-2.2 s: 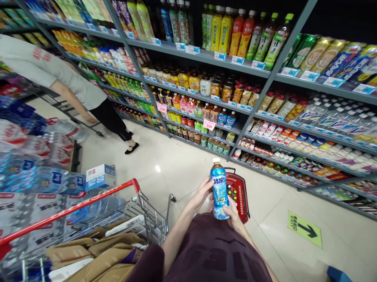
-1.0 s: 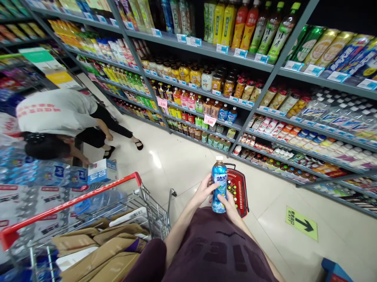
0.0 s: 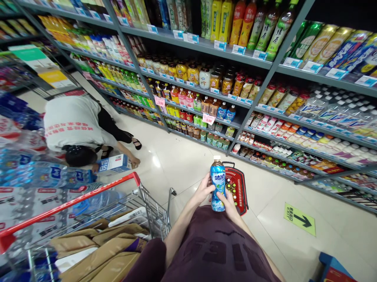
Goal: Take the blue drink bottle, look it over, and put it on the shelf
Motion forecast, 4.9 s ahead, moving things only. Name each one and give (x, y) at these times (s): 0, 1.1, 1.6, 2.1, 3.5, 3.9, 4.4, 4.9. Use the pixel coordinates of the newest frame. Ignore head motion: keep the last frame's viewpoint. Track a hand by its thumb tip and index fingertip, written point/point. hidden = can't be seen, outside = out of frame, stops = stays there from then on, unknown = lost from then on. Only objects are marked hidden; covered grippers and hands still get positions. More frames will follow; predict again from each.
blue drink bottle: (218, 185) (218, 184) (225, 187) (222, 187) (215, 189) (217, 196) (232, 216) (251, 219)
left hand: (216, 188)/(218, 175) (220, 184)/(218, 172) (221, 181)/(219, 171) (223, 182)/(222, 173) (211, 179)/(209, 171) (221, 188)/(220, 175) (236, 201)/(234, 184) (255, 190)/(255, 186)
right hand: (216, 192)/(214, 187) (217, 191)/(216, 183) (221, 192)/(218, 190) (217, 191)/(216, 188) (211, 192)/(211, 185) (211, 200)/(212, 192) (228, 221)/(224, 210) (245, 229)/(241, 212)

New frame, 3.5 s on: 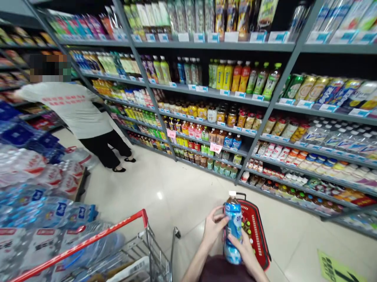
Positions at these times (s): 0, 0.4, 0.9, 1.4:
blue drink bottle: (233, 230) (237, 239) (258, 270) (283, 275)
left hand: (229, 217)/(225, 206) (241, 229)/(238, 212) (261, 248)/(255, 223) (281, 233)/(280, 227)
right hand: (230, 234)/(228, 225) (231, 245)/(230, 234) (255, 278)/(247, 260) outside/(268, 263)

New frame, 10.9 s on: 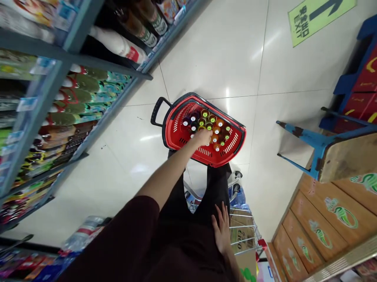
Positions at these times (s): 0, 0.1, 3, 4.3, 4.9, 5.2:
left hand: (210, 137)/(212, 137) (201, 128)/(203, 127) unknown
right hand: (214, 215)/(216, 204) (213, 214)/(215, 203) outside outside outside outside

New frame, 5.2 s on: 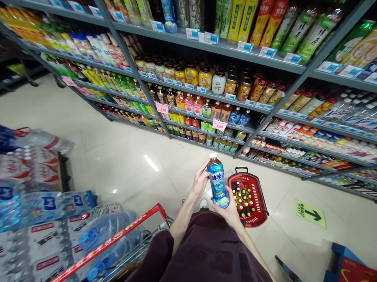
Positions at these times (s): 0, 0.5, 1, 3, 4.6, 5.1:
blue drink bottle: (168, 13) (168, 13) (168, 13) (168, 13) (168, 13) (165, 6)
blue drink bottle: (217, 182) (212, 173) (206, 166) outside outside outside
left hand: (211, 172)/(211, 159) (203, 161)/(204, 152) (191, 156)/(189, 149) outside outside outside
right hand: (213, 204)/(223, 187) (213, 191)/(212, 181) (220, 168)/(206, 183) unknown

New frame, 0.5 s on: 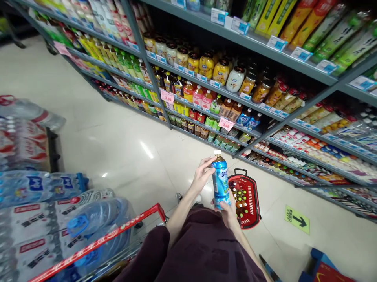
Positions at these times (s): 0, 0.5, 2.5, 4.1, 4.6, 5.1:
blue drink bottle: (193, 3) (193, 3) (193, 3) (193, 3) outside outside
blue drink bottle: (221, 181) (217, 173) outside outside outside outside
left hand: (215, 169)/(216, 158) (207, 165)/(204, 155) outside outside outside outside
right hand: (222, 202)/(220, 190) (234, 179)/(215, 193) unknown

